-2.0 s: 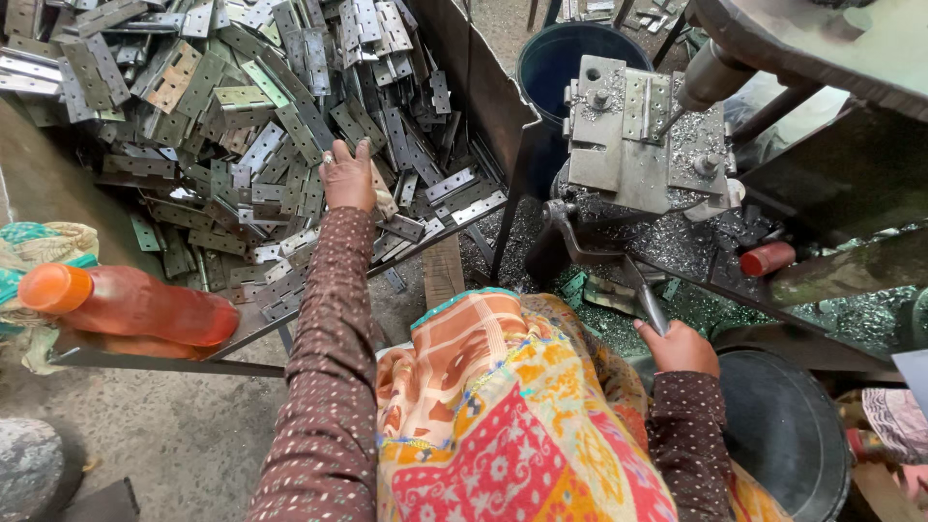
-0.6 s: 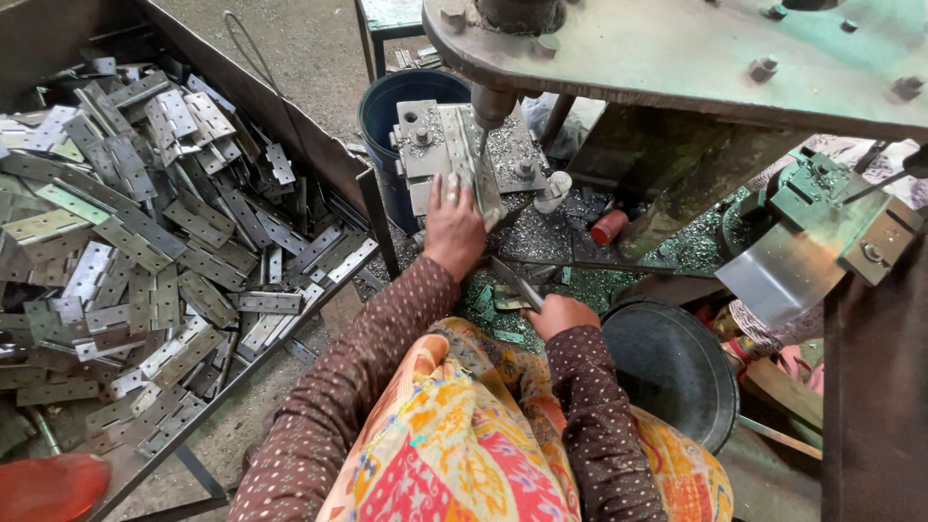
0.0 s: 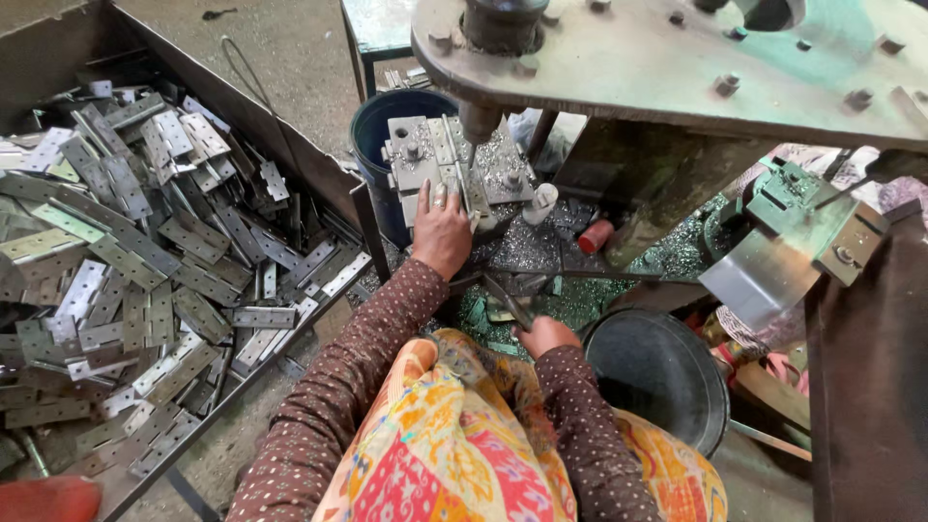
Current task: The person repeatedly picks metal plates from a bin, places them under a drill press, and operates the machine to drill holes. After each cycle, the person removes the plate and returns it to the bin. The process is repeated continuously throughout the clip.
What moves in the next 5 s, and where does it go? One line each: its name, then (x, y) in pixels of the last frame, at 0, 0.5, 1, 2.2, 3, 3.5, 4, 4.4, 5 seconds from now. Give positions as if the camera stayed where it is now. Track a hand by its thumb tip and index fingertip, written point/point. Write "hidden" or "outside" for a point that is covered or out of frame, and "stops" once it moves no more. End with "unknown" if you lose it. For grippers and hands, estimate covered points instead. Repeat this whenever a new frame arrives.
metal hinge plate: (448, 139) (453, 108) hidden hidden hidden hidden hidden hidden hidden
metal hinge plate: (464, 193) (465, 157) (459, 150) (485, 219) (449, 187) (471, 179) (468, 178) (471, 162) (461, 142)
left hand: (462, 215)/(456, 206) (474, 196)/(460, 191) (457, 193)/(451, 194) (480, 240)/(481, 226) (456, 219)/(423, 192) (470, 202)/(462, 183) (470, 211)/(456, 216) (474, 202)/(462, 201) (461, 197)/(455, 198)

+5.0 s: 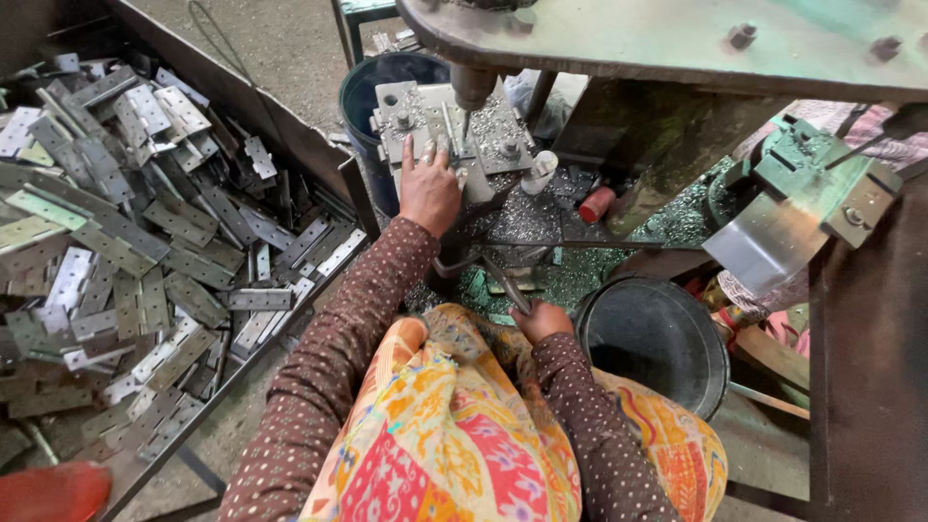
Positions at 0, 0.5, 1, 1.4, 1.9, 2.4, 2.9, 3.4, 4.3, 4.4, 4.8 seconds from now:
metal hinge plate: (448, 128) (438, 122) (447, 121) (447, 121) (447, 121) (447, 121) (447, 121) (442, 121) (445, 111) (442, 104) (439, 102)
metal hinge plate: hidden hidden hidden (232, 194) (279, 170) (435, 161) (462, 180) (455, 170) (457, 163) (455, 157) (452, 151)
left hand: (450, 185)/(444, 186) (452, 174)/(445, 174) (323, 208)/(284, 206) (280, 208)/(218, 189) (295, 189)/(247, 158) (413, 190)/(408, 147) (462, 215)/(456, 188) (455, 195)/(447, 183) (461, 199)/(450, 177) (456, 198)/(448, 188) (452, 185)/(448, 181)
right hand: (507, 317)/(526, 319) (515, 308)/(530, 307) (518, 304)/(546, 311) (520, 303)/(545, 313) (518, 308)/(545, 315) (513, 310)/(539, 317) (511, 311)/(538, 319) (514, 313)/(535, 321) (508, 310)/(525, 311) stops

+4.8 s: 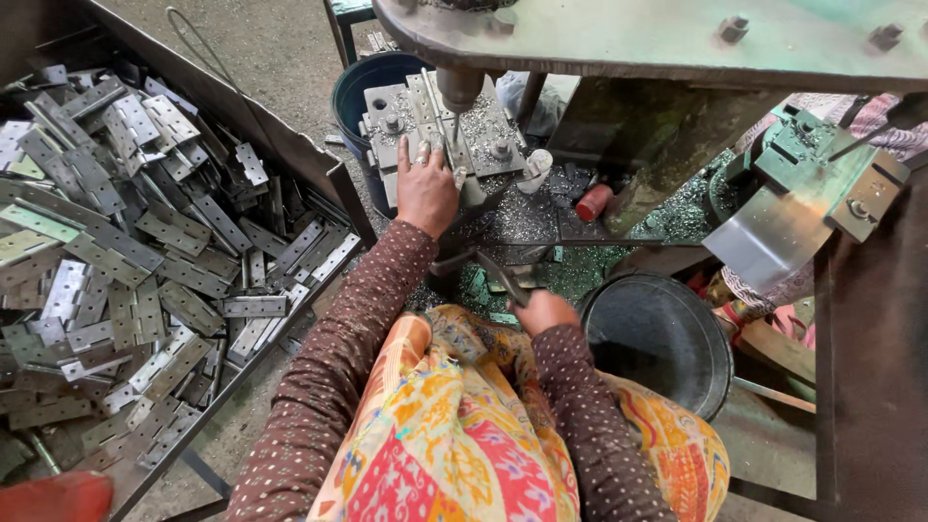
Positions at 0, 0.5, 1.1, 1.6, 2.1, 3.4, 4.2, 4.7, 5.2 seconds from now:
metal hinge plate: (444, 146) (438, 136) (432, 118) (434, 128) (471, 199) (453, 171) (454, 161) (446, 143) (440, 126)
left hand: (446, 181)/(441, 177) (443, 169)/(434, 177) (433, 160)/(431, 168) (444, 169)/(432, 174) (460, 208)/(458, 202) (459, 193)/(444, 179) (465, 196)/(452, 195) (454, 185)/(442, 186) (443, 171)/(438, 174)
right hand: (511, 304)/(526, 305) (514, 299)/(534, 302) (512, 295)/(532, 300) (511, 306)/(537, 310) (513, 292)/(543, 298) (507, 301)/(529, 306) stops

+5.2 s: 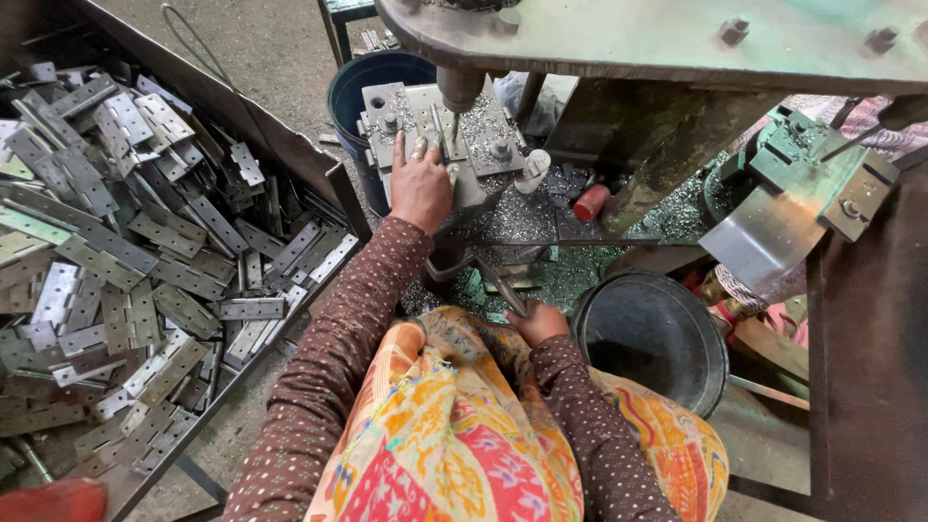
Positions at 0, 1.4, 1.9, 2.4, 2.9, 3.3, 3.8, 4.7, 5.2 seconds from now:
metal hinge plate: (439, 132) (437, 124) (437, 124) (437, 124) (437, 124) (437, 124) (435, 115) (430, 117) (423, 113)
metal hinge plate: hidden (216, 226) (192, 223) (440, 188) (450, 203) (463, 207) (451, 167) (447, 169) (440, 160)
left hand: (442, 176)/(437, 179) (253, 221)/(188, 212) (215, 234)/(162, 221) (434, 219)/(437, 175) (443, 235)/(432, 212) (469, 229)/(457, 207) (458, 197)/(443, 178) (447, 202)/(439, 195) (453, 193)/(439, 189)
right hand: (504, 309)/(525, 315) (514, 299)/(543, 315) (515, 299)/(539, 315) (510, 307)/(536, 311) (508, 309)/(535, 314) (508, 307)/(534, 314) (507, 310)/(527, 315) (516, 308)/(526, 312) (504, 322)/(522, 327)

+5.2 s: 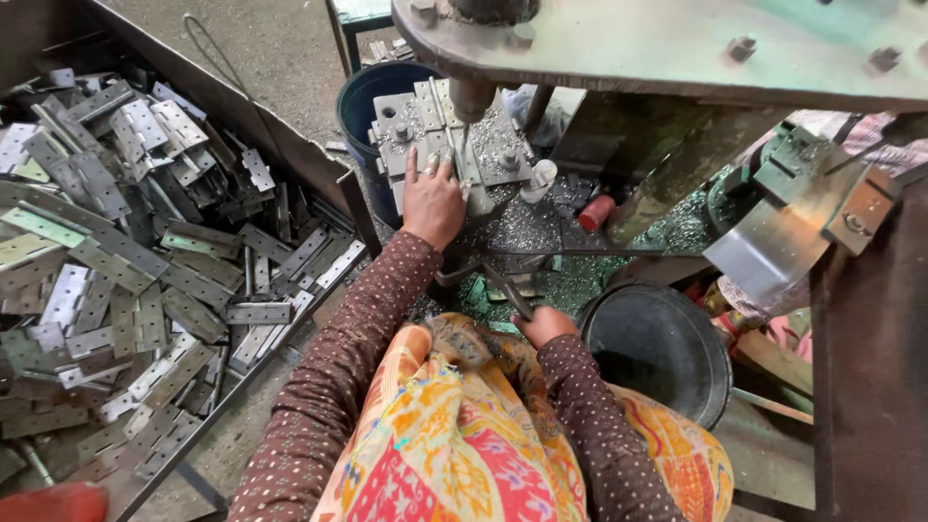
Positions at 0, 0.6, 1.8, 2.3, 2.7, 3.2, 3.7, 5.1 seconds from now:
metal hinge plate: (451, 152) (449, 135) (486, 196) (459, 175) (466, 177) (465, 158) (465, 165) (451, 130)
left hand: (464, 186)/(450, 182) (458, 174)/(447, 174) (479, 214)/(478, 208) (456, 195)/(446, 170) (468, 216)/(461, 188) (470, 190)/(456, 163) (464, 191)/(454, 166) (459, 182)/(451, 176)
right hand: (512, 317)/(530, 322) (512, 312)/(529, 313) (517, 301)/(545, 309) (516, 301)/(544, 308) (515, 301)/(542, 307) (520, 303)/(542, 308) (516, 313)/(532, 317) (511, 309)/(532, 312)

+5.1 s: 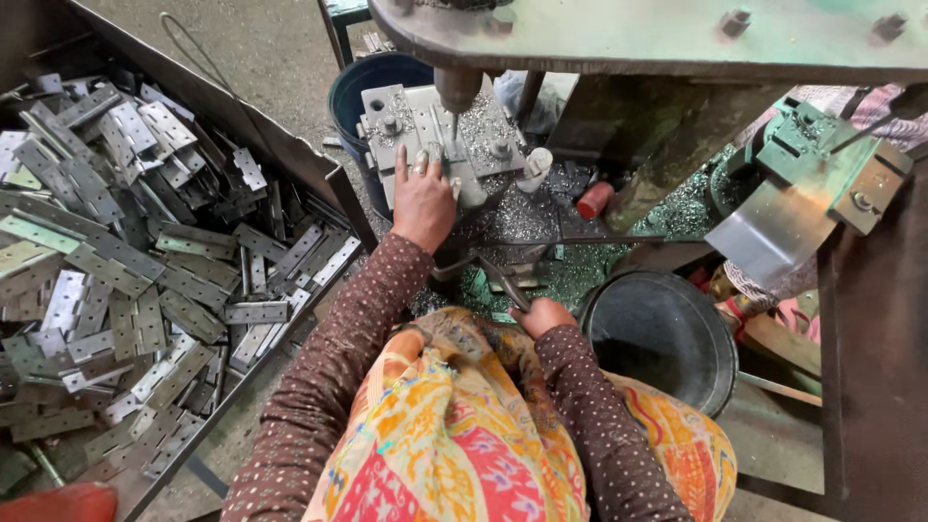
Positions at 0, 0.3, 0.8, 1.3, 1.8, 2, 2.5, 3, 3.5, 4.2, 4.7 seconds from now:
drill press lever handle: (503, 283) (504, 273) (509, 269) (516, 269) (514, 277) (506, 273) (505, 276) (504, 277) (506, 277) (502, 287) (499, 271)
metal hinge plate: (438, 133) (437, 116) (433, 120) (433, 120) (433, 120) (433, 120) (433, 120) (433, 120) (431, 116) (427, 111) (419, 107)
metal hinge plate: hidden hidden (177, 246) (205, 240) (262, 202) (355, 141) (429, 187) (452, 206) (447, 171) (444, 165) (437, 157)
left hand: (449, 185)/(441, 179) (447, 165)/(441, 162) (366, 233)/(345, 219) (233, 234)/(235, 222) (258, 220)/(255, 185) (370, 175)/(370, 149) (422, 235)/(407, 195) (456, 239)/(448, 210) (451, 207)/(442, 192) (451, 202)/(439, 193) (447, 194)/(438, 193)
right hand: (507, 309)/(529, 311) (512, 303)/(529, 307) (516, 300)/(545, 307) (522, 298)/(553, 309) (518, 302)/(546, 310) (514, 304)/(542, 311) (511, 305)/(539, 310) (511, 305)/(538, 311) (513, 306)/(538, 312) (509, 315)/(528, 321) (512, 305)/(531, 305)

